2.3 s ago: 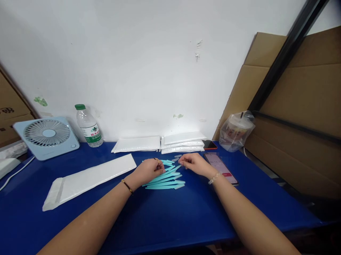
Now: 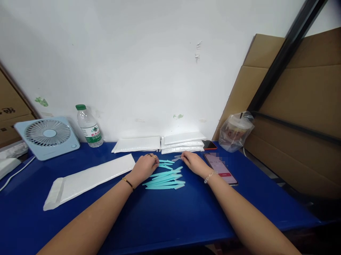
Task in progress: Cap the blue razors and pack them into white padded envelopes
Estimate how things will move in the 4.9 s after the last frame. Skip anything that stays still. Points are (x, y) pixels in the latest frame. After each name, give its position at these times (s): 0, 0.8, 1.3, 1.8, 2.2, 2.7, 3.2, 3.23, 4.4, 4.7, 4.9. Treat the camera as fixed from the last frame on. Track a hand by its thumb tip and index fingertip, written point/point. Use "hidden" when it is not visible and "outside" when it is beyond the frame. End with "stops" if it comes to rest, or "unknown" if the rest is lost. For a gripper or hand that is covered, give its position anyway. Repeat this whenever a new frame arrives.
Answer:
clear razor cap: hidden hidden hidden hidden hidden hidden hidden hidden (177, 157) (177, 161) (175, 164)
left hand: (158, 164)/(158, 166) (162, 164)/(161, 165) (164, 164)/(162, 165) (163, 164)/(162, 165) (166, 166)/(164, 168) (158, 167)/(158, 167) (159, 165)/(158, 165) (159, 164)/(158, 165) (161, 163)/(163, 161) (159, 164)/(159, 165) (159, 164)/(159, 165)
right hand: (183, 158)/(182, 160) (177, 157)/(178, 162) (179, 154)/(180, 160) (181, 153)/(182, 159) (176, 158)/(176, 163) (180, 162)/(178, 162) (181, 163)/(181, 164) (181, 163)/(180, 164) (180, 159)/(177, 156) (180, 161)/(178, 161) (178, 164)/(177, 164)

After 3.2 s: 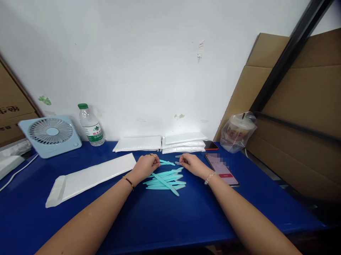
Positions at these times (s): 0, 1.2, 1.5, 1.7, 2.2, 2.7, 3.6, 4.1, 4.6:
white padded envelope: (92, 178) (92, 178) (92, 178) (92, 178) (92, 178) (92, 178) (92, 178) (99, 177) (141, 188)
bunch of blue razors: (166, 180) (166, 180) (166, 180) (166, 180) (166, 180) (162, 181) (185, 154) (186, 158) (190, 158)
clear razor cap: hidden (178, 157) (177, 160) (176, 163) (171, 164) hidden hidden hidden hidden
left hand: (160, 164)/(158, 165) (162, 163)/(164, 160) (160, 164)/(160, 165) (160, 164)/(159, 165) (160, 164)/(163, 166) (163, 165)/(163, 166) (164, 154)/(161, 141) (119, 170)/(121, 156) (136, 161)/(127, 153)
right hand: (182, 163)/(181, 164) (181, 159)/(177, 156) (180, 161)/(179, 161) (179, 164)/(178, 164) (173, 165)/(172, 164) (166, 193)/(167, 169) (179, 153)/(177, 156) (177, 155)/(176, 156) (182, 154)/(180, 155)

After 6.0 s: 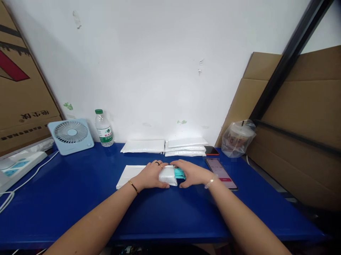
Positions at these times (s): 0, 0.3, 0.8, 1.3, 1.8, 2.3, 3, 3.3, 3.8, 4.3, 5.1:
white padded envelope: (145, 176) (144, 177) (145, 178) (147, 181) (151, 179) (182, 149) (175, 188) (174, 193) (176, 196) (190, 132) (189, 141)
left hand: (169, 189)/(170, 166) (170, 188)/(170, 164) (168, 167)/(167, 168) (165, 163)/(172, 162) (173, 157)/(174, 160) (170, 119)/(172, 122) (167, 148)/(165, 149) (167, 151)/(164, 155) (168, 161)/(165, 157) (154, 154)/(153, 152) (147, 149)/(148, 150)
right hand: (182, 188)/(171, 166) (194, 158)/(189, 157) (180, 170)/(180, 164) (176, 181)/(174, 164) (177, 178)/(179, 180) (203, 125)/(201, 132) (185, 151)/(184, 151) (182, 155)/(184, 158) (176, 161)/(179, 160) (188, 128)/(187, 127) (158, 148)/(158, 149)

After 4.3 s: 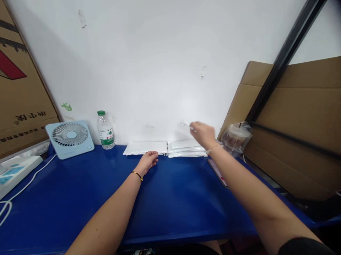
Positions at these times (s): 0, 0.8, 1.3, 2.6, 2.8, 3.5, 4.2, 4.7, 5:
white padded envelope: (193, 133) (191, 142) stops
white padded envelope: (145, 147) (142, 147) (156, 155) (124, 169) (122, 172) (125, 171) (137, 158) (148, 146) (162, 139)
bunch of blue razors: hidden hidden hidden (163, 179) (176, 184) stops
blue razor: hidden hidden hidden hidden (150, 187) (169, 168) (165, 173) stops
left hand: (159, 155)/(157, 153) (152, 150)/(152, 152) (155, 145)/(155, 143) (149, 164)/(147, 151) (156, 171)/(153, 164) (173, 167)/(172, 167) unknown
right hand: (193, 129)/(192, 128) (163, 149)/(163, 150) (173, 192)/(169, 164) (173, 184)/(166, 171) (181, 168)/(175, 161) (181, 173)/(180, 174) (182, 170)/(180, 169) stops

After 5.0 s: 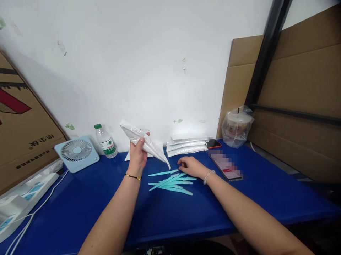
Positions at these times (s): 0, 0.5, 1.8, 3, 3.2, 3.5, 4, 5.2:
white padded envelope: (145, 142) (152, 148) (118, 144) (111, 184) stops
blue razor: (164, 173) (164, 173) (164, 173) (164, 173) (164, 173) (167, 171) (163, 164) hidden
blue razor: hidden hidden (173, 161) (164, 164) (165, 164) (166, 163) hidden hidden
left hand: (144, 136)/(141, 131) (147, 142)/(143, 139) (120, 136)/(116, 132) (162, 164)/(162, 163) (163, 166)/(162, 163) (166, 171)/(165, 172) (165, 166)/(164, 163) (167, 171)/(166, 169)
right hand: (181, 168)/(179, 166) (177, 162)/(173, 163) (180, 159)/(179, 157) (184, 160)/(184, 160) (179, 164)/(179, 164) (175, 170)/(177, 170) (183, 170)/(185, 168) (175, 171)/(178, 170)

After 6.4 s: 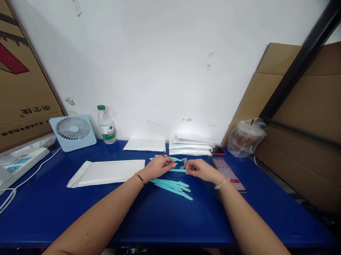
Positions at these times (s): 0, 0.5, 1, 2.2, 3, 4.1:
blue razor: (174, 171) (166, 163) hidden hidden hidden hidden
blue razor: hidden hidden (175, 193) (175, 193) (175, 193) (174, 175)
left hand: (175, 165)/(174, 165) (168, 165)/(167, 163) (174, 179)/(170, 179) (173, 180)/(169, 180) (169, 183)/(167, 178) (169, 177)/(167, 177)
right hand: (186, 173)/(188, 174) (184, 167)/(185, 166) (182, 179)/(181, 178) (178, 177)/(178, 175) (184, 168)/(184, 170) (184, 172)/(185, 173)

